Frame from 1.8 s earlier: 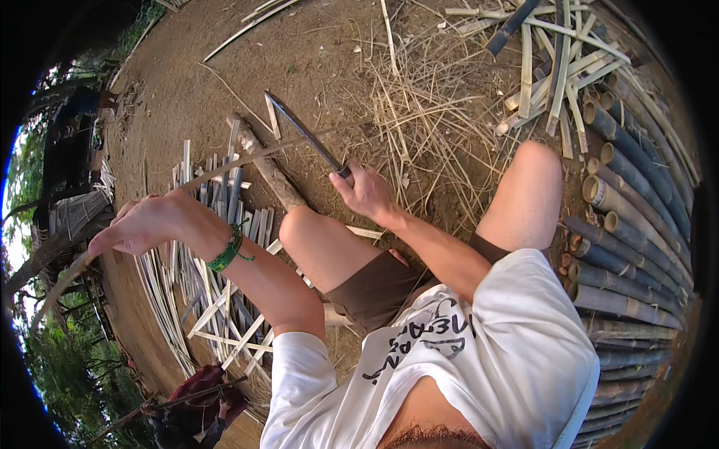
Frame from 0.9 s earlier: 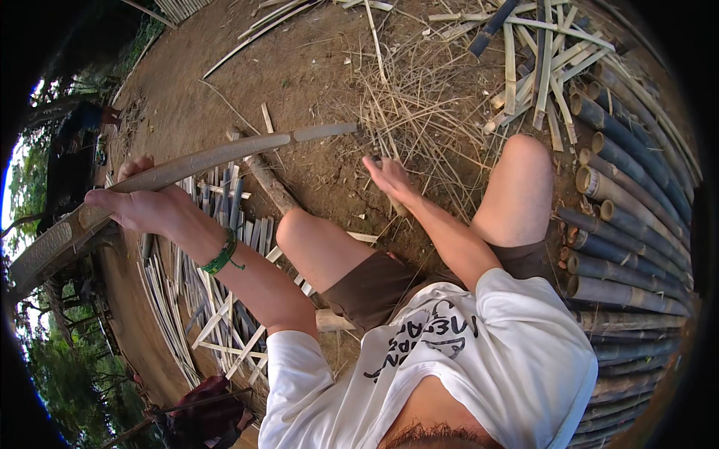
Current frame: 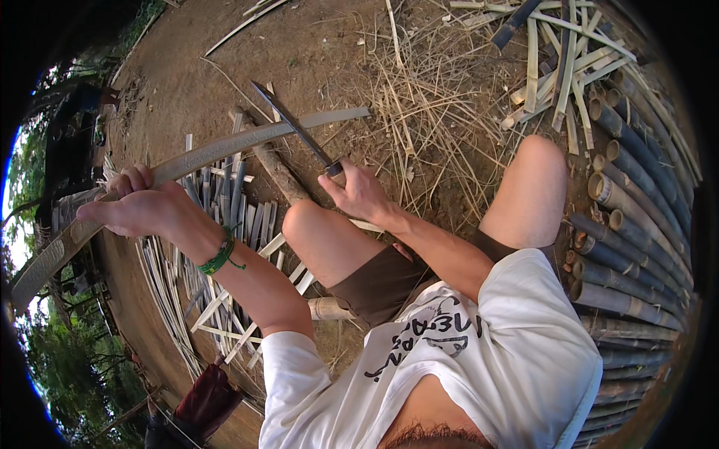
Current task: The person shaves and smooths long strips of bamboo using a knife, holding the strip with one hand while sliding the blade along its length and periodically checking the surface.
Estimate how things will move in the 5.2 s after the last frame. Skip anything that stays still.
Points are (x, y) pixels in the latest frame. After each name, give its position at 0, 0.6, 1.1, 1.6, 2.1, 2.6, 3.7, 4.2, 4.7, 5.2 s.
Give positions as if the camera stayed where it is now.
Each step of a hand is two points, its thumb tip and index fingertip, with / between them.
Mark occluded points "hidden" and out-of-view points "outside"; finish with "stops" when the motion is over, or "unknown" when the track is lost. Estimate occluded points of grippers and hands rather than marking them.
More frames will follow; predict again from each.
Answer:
wooden-handled knife: (311, 143) (341, 138) (375, 126) (316, 140) (337, 138) (382, 134) (329, 142) (381, 130) (394, 150) (411, 163)
long dark-backed bamboo strip: (180, 167) (191, 176) (191, 176) (178, 175) (185, 157) (178, 147) (186, 147) (174, 150) (185, 132) (144, 273)
left hand: (78, 227)/(115, 203) (81, 252)/(118, 219) (82, 248)/(122, 221) (77, 259)/(111, 208) (74, 234)/(114, 186) (79, 232)/(108, 175) (76, 243)/(113, 180) (78, 226)/(108, 176) (78, 189)/(96, 166) (120, 387)/(108, 355)
right hand: (324, 180)/(339, 178) (352, 158)/(360, 170) (375, 141)/(388, 152) (337, 169)/(348, 175) (352, 162)/(361, 164) (379, 144)/(390, 160) (347, 168)/(359, 175) (384, 142)/(391, 159) (397, 178)/(407, 171) (422, 193)/(431, 174)

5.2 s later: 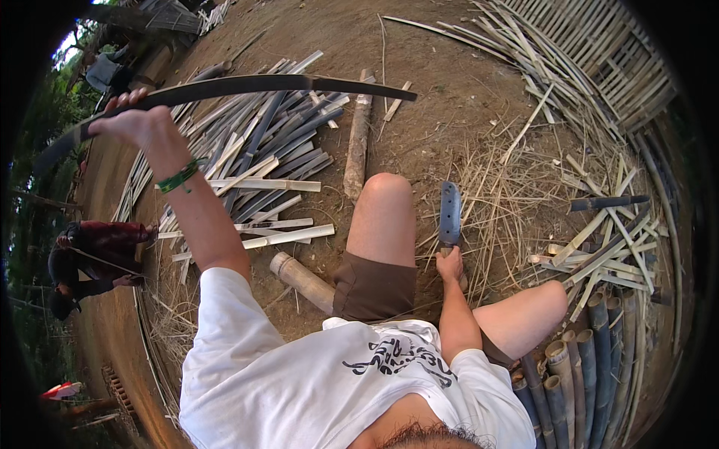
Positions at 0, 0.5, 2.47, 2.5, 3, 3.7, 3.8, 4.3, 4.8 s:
wooden-handled knife: (449, 228) (451, 228) (601, 266) (602, 271) (618, 295) (607, 285) (608, 280) (583, 251) (586, 251)
long dark-backed bamboo strip: (225, 86) (235, 122) hidden hidden hidden hidden hidden hidden hidden
pale bamboo strip with knotted end: (607, 254) (607, 254) (607, 254) (607, 254) (607, 254) (615, 232) (598, 223) (588, 236) (570, 211)
left hand: (88, 139)/(115, 102) (157, 167)/(172, 175) (536, 270)/(538, 258) (541, 275)/(542, 263) (567, 275)/(555, 271) (557, 218)/(556, 215) (544, 209)/(544, 206) (509, 207)/(505, 211) (515, 174)/(514, 179)
right hand: (439, 254)/(454, 248) (440, 252)/(455, 247) (613, 256)/(605, 251) (614, 257)/(606, 253) (625, 283)/(618, 277) (617, 272)/(607, 262) (615, 268)/(608, 261) (605, 254)/(601, 250) (605, 252)/(599, 247)

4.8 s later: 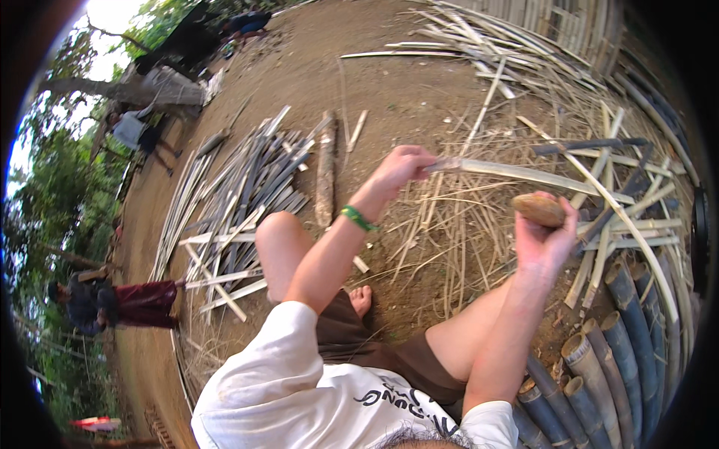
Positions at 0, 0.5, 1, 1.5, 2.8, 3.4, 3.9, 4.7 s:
wooden-handled knife: (537, 209) (525, 199) (540, 207) (540, 205) (511, 213) (458, 207) (463, 210) (456, 210)
pale bamboo strip with knotted end: (522, 174) (513, 170) (543, 141) (457, 145) (383, 143) (442, 156) (465, 170) (431, 156)
left hand: (432, 157)/(434, 163) (457, 134)/(456, 142) (499, 85)/(493, 72) (373, 69)/(375, 65) (350, 103)/(358, 108) (338, 106)/(345, 107) (332, 102)/(340, 103) (339, 102)/(344, 103)
right hand: (564, 200)/(557, 197) (549, 188)/(540, 185) (563, 196)/(558, 196) (566, 196)/(559, 194) (537, 196)/(531, 196) (476, 184)/(471, 188) (484, 190)/(482, 194) (474, 183)/(468, 190)

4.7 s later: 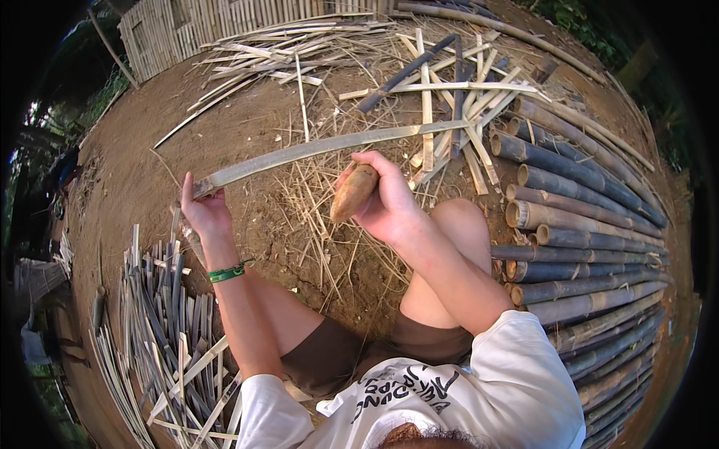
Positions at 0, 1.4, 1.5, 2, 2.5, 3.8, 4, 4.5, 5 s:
wooden-handled knife: (357, 187) (314, 145) (337, 150) (367, 145) (364, 143) (364, 151) (362, 154) (358, 153) (343, 162)
pale bamboo strip with knotted end: (320, 147) (190, 169) (186, 176) hidden hidden hidden (167, 207) (168, 214) hidden
left hand: (186, 177)/(191, 175) (166, 195)/(171, 201) (166, 195)/(167, 204) (163, 195)/(161, 208) (206, 156)/(190, 170) (162, 204)/(156, 220) (156, 208)/(154, 223) (154, 216)/(151, 231) (185, 180)/(173, 196)
right hand: (358, 154)/(354, 165) (294, 130)/(296, 136) (318, 136)/(319, 145) (350, 128)/(355, 137) (347, 130)/(349, 142) (352, 131)/(353, 142) (349, 132)/(349, 143) (345, 134)/(348, 143) (326, 148)/(330, 156)

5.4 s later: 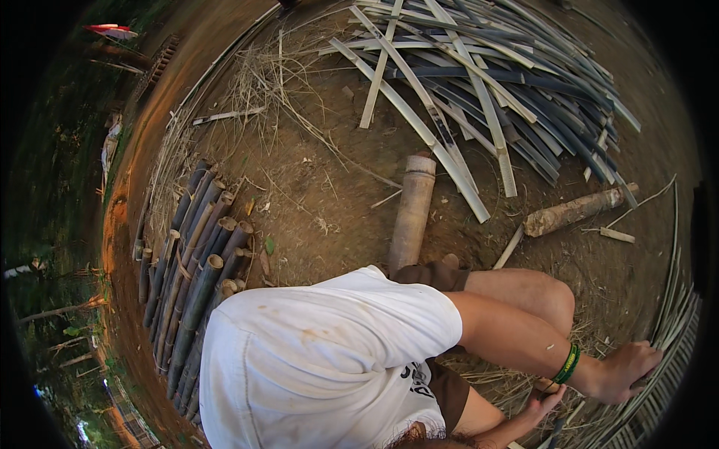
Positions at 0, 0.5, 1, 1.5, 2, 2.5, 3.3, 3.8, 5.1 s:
left hand: (635, 388)/(644, 367) (636, 391)/(646, 368) (656, 379)/(657, 359) (643, 377)/(654, 349) (660, 360)/(660, 340) (654, 376)/(653, 359) (660, 336)/(657, 323) (649, 362)/(652, 343) (654, 349)/(658, 328)
right hand: (566, 383)/(559, 380) (569, 365)/(563, 361) (594, 350)/(588, 342) (648, 372)/(650, 352) (651, 357)/(653, 364) (637, 353)/(635, 348) (556, 382)/(550, 383) (555, 359)/(548, 355) (556, 364)/(550, 360)

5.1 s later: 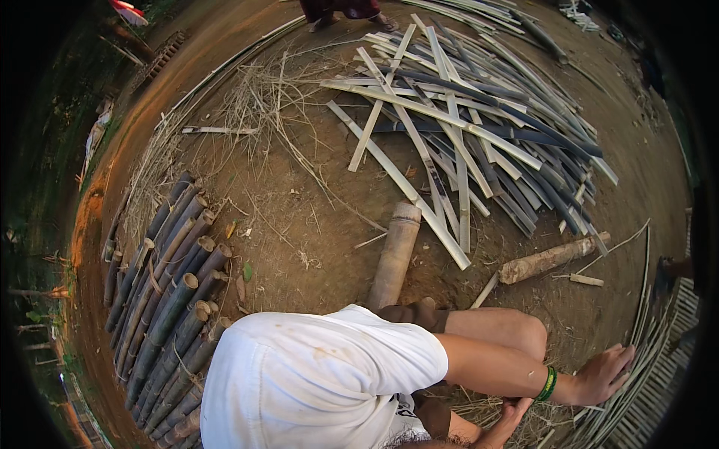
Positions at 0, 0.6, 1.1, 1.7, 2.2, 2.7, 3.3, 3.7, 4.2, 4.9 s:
wooden-handled knife: hidden (512, 444) outside outside outside outside outside outside (524, 435) (503, 422)
pale bamboo strip with knotted end: hidden (611, 390) (621, 379) outside outside outside hidden hidden outside outside
left hand: (622, 375)/(625, 357) (630, 372)/(626, 359) (647, 331)/(652, 323) unknown
right hand: (527, 396)/(520, 392) (527, 446)/(524, 440) outside outside outside outside outside outside (514, 428)/(518, 430) (497, 419)/(494, 420)

